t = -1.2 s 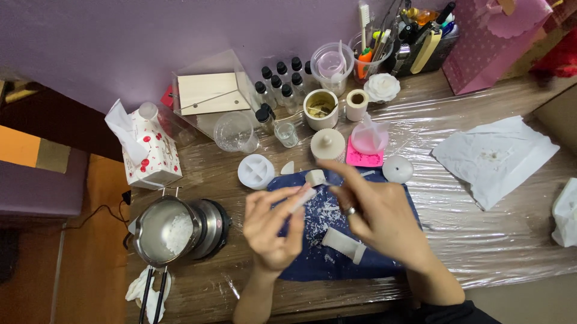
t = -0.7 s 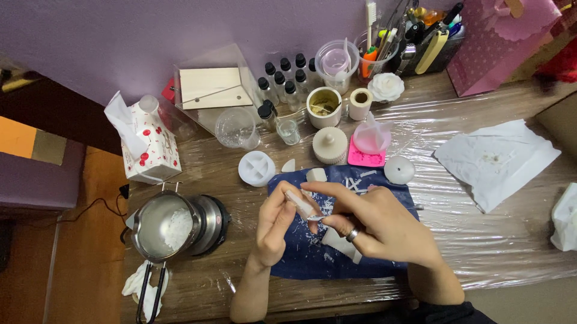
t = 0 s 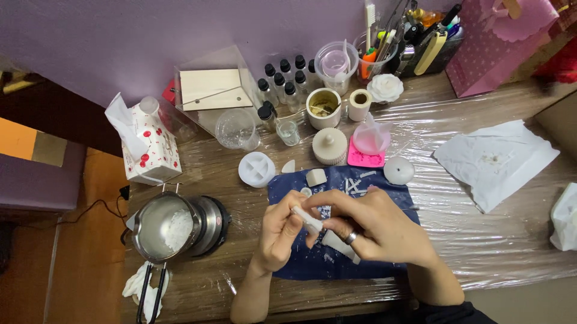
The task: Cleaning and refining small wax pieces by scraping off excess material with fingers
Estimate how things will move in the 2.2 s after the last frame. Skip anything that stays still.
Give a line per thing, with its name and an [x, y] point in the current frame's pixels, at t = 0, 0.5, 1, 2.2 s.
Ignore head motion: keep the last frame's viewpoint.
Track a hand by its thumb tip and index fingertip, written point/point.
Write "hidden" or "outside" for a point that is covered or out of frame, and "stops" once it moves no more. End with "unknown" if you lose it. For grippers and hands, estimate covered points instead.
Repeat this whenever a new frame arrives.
small white wax piece: [307, 220] [310, 233] stops
left hand: [299, 217]/[306, 225] [300, 236]/[310, 236] [298, 229]/[308, 234] [305, 225]/[312, 239]
right hand: [327, 221]/[310, 208] [327, 231]/[301, 213] [326, 224]/[301, 217] [316, 219]/[299, 219]

